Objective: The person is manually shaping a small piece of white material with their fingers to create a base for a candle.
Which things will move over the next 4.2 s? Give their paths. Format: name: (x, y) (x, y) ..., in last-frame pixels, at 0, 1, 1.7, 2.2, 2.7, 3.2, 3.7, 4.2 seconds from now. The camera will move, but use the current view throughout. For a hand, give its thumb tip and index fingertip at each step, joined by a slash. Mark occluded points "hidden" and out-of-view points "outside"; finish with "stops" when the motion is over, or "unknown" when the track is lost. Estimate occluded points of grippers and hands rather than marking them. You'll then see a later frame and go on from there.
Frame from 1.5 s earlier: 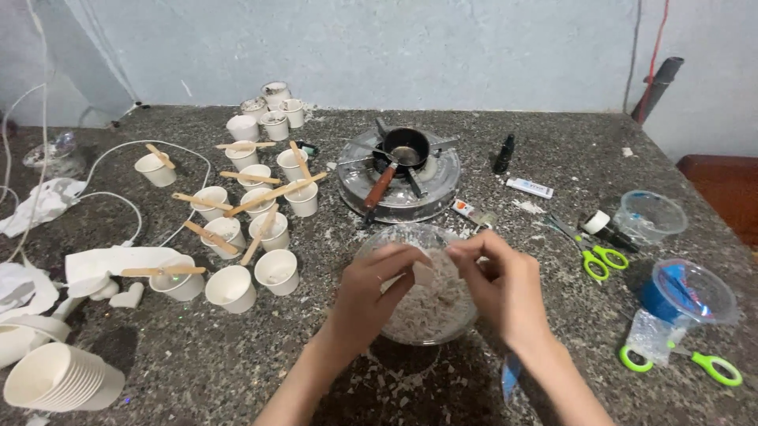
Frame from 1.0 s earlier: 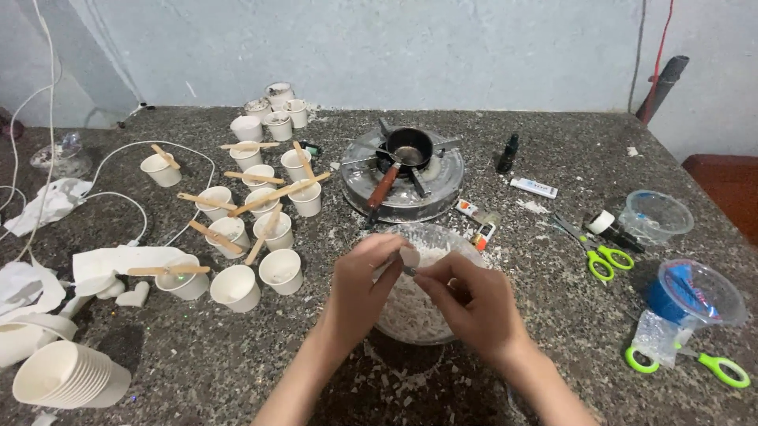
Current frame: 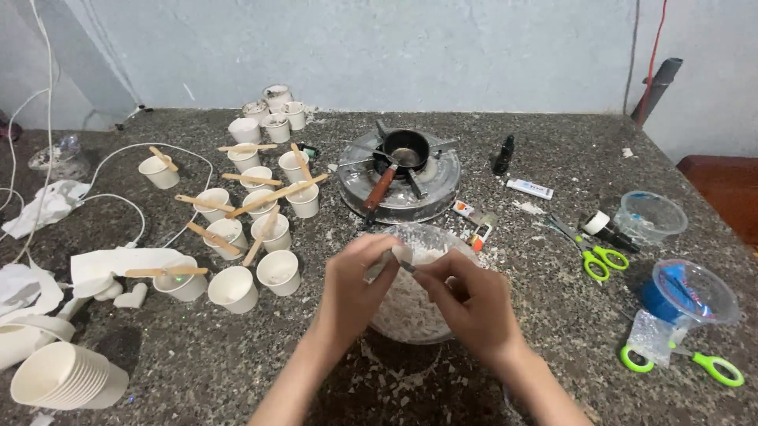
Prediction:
small metal blade: (407, 266) (419, 254) (408, 265) (414, 261) (407, 266) (404, 270) (406, 268) (408, 265)
right hand: (420, 280)/(417, 284) (435, 268)/(427, 274) (419, 279)/(421, 281) (423, 275)/(422, 274) (420, 278)/(421, 282) (415, 282)/(418, 284) (417, 282)/(417, 277) (420, 278)/(421, 277)

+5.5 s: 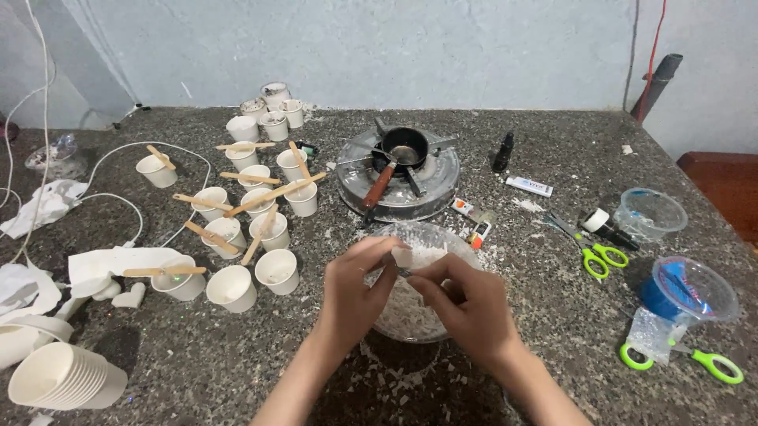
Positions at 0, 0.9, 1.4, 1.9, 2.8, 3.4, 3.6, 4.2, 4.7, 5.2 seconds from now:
small metal blade: (404, 272) (403, 269) (408, 266) (438, 240) (401, 274) (402, 273) (402, 270) (412, 261) (404, 266) (399, 272)
left hand: (400, 261)/(405, 246) (398, 260)/(405, 245) (402, 263)/(412, 256) (409, 273)/(417, 256) (397, 263)/(406, 246) (400, 265)/(407, 248) (398, 266)/(409, 250) (405, 268)/(411, 272) (397, 256)/(404, 249) (394, 259)/(404, 246)
right hand: (414, 283)/(415, 285) (415, 283)/(418, 284) (418, 280)/(419, 278) (453, 260)/(445, 259) (412, 288)/(415, 286) (413, 286)/(418, 289) (414, 285)/(417, 284) (422, 276)/(421, 271) (415, 281)/(413, 271) (411, 288)/(413, 285)

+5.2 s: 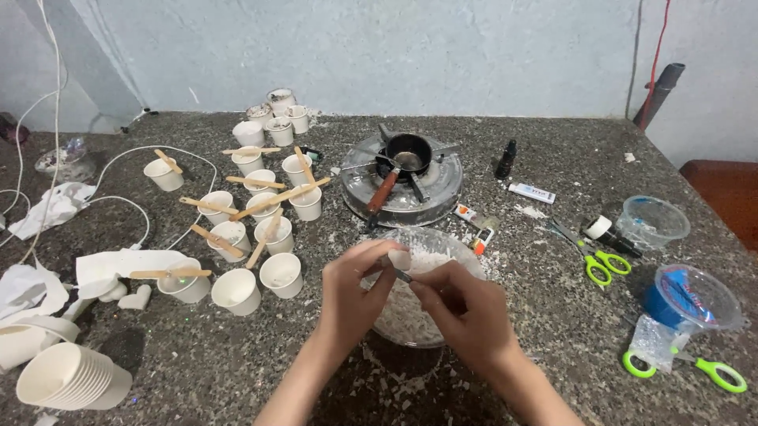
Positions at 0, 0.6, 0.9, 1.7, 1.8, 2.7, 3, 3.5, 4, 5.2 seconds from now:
small metal blade: (403, 276) (404, 277) (404, 275) (405, 275) (407, 274) (441, 245) (420, 261) (417, 267) (441, 248) (418, 260)
left hand: (398, 263)/(407, 250) (398, 264)/(409, 254) (401, 263)/(410, 255) (404, 268)/(413, 259) (403, 268)/(415, 258) (403, 253)/(403, 245) (402, 259)/(403, 231) (404, 259)/(421, 254) (396, 258)/(415, 257) (397, 278)/(406, 300)
right hand: (414, 292)/(416, 290) (414, 292)/(418, 289) (415, 293)/(417, 289) (419, 290)/(419, 291) (419, 290)/(420, 290) (451, 260)/(447, 261) (433, 276)/(431, 274) (426, 279)/(430, 283) (452, 261)/(446, 262) (432, 276)/(428, 281)

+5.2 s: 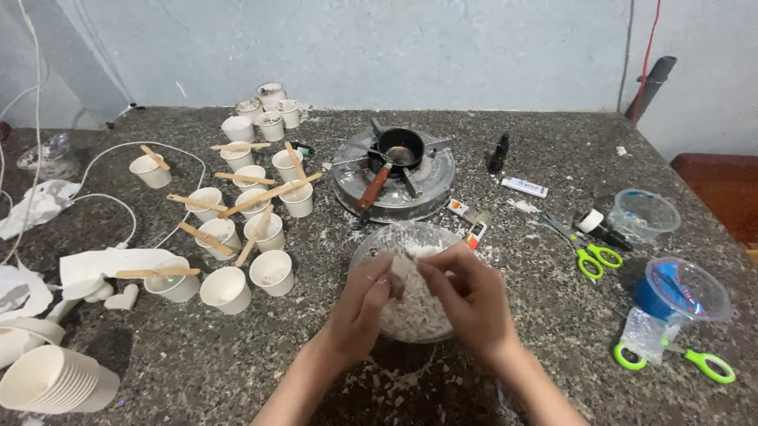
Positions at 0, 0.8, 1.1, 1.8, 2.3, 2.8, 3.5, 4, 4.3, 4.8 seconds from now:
small metal blade: (411, 256) (414, 251) (401, 276) (410, 265) (397, 276) (398, 270) (408, 262) (405, 269) (419, 254) (406, 267)
left hand: (390, 274)/(399, 296) (383, 271)/(402, 295) (382, 266)/(398, 291) (385, 270)/(404, 290) (384, 266)/(390, 288) (389, 263)/(397, 291) (399, 256)/(390, 285) (397, 261)/(392, 286) (410, 274)/(399, 295) (398, 265)/(396, 290)
right hand: (425, 272)/(421, 277) (429, 268)/(424, 275) (412, 288)/(415, 294) (426, 278)/(425, 287) (409, 290)/(414, 294) (407, 284)/(412, 289) (423, 274)/(417, 274) (420, 282)/(418, 281) (432, 269)/(427, 266) (420, 279)/(417, 277)

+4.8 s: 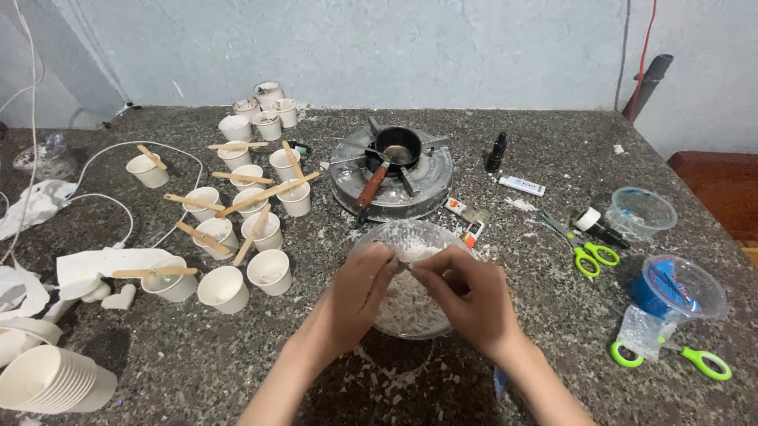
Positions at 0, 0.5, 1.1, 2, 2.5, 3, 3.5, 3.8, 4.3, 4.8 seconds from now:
small white wax piece: (394, 259) (404, 266) (396, 263) (402, 272) (397, 257) (407, 268) (398, 263) (404, 273) (394, 259) (398, 263)
small metal blade: (404, 265) (410, 259) (403, 267) (407, 266) (406, 269) (416, 254) (405, 271) (409, 261) (401, 273) (403, 267)
left hand: (395, 263)/(393, 288) (402, 262)/(403, 291) (399, 266)/(391, 291) (399, 274)/(404, 293) (395, 265)/(402, 284) (405, 272)/(415, 290) (395, 267)/(401, 288) (404, 274)/(412, 293) (389, 264)/(401, 281) (394, 269)/(400, 288)
right hand: (418, 277)/(415, 275) (427, 270)/(422, 274) (416, 278)/(417, 277) (421, 277)/(419, 281) (422, 280)/(420, 286) (431, 269)/(425, 269) (417, 282)/(419, 285) (427, 273)/(424, 280) (414, 284)/(415, 282) (415, 278)/(417, 279)

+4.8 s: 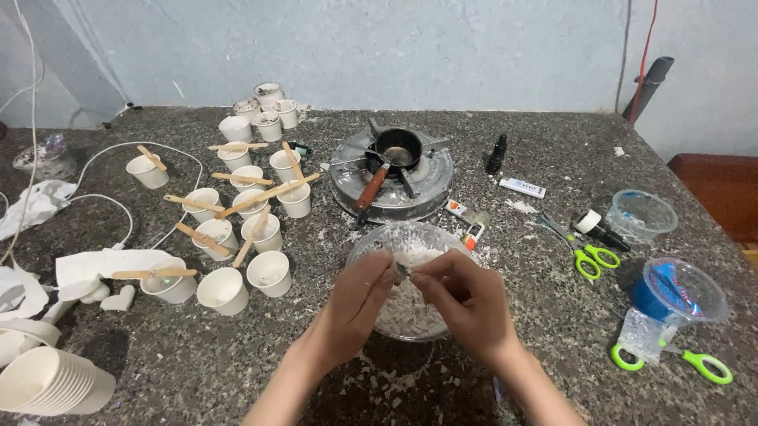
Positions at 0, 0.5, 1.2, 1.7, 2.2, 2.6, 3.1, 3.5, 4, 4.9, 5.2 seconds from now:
small white wax piece: (399, 266) (365, 237) (378, 245) (382, 246) (396, 242) (394, 239) (400, 252) (395, 243) (401, 249) (397, 245) (403, 250)
small metal blade: (404, 270) (404, 257) (429, 247) (403, 251) (394, 259) (402, 254) (409, 249) (397, 257) (430, 236) (402, 255) (426, 241)
left hand: (395, 272)/(400, 291) (359, 246)/(363, 275) (377, 249)/(385, 252) (376, 252)/(386, 271) (398, 263)/(395, 239) (394, 257)/(396, 256) (405, 266)/(411, 272) (396, 260)/(408, 253) (402, 267)/(412, 262) (399, 259)/(411, 269) (402, 265)/(412, 267)
right hand: (416, 281)/(417, 282) (424, 276)/(417, 262) (437, 267)/(429, 242) (421, 279)/(412, 255) (414, 283)/(403, 262) (424, 277)/(415, 260) (427, 276)/(421, 259) (418, 281)/(411, 266) (441, 261)/(435, 241) (423, 278)/(416, 269) (436, 267)/(430, 250)

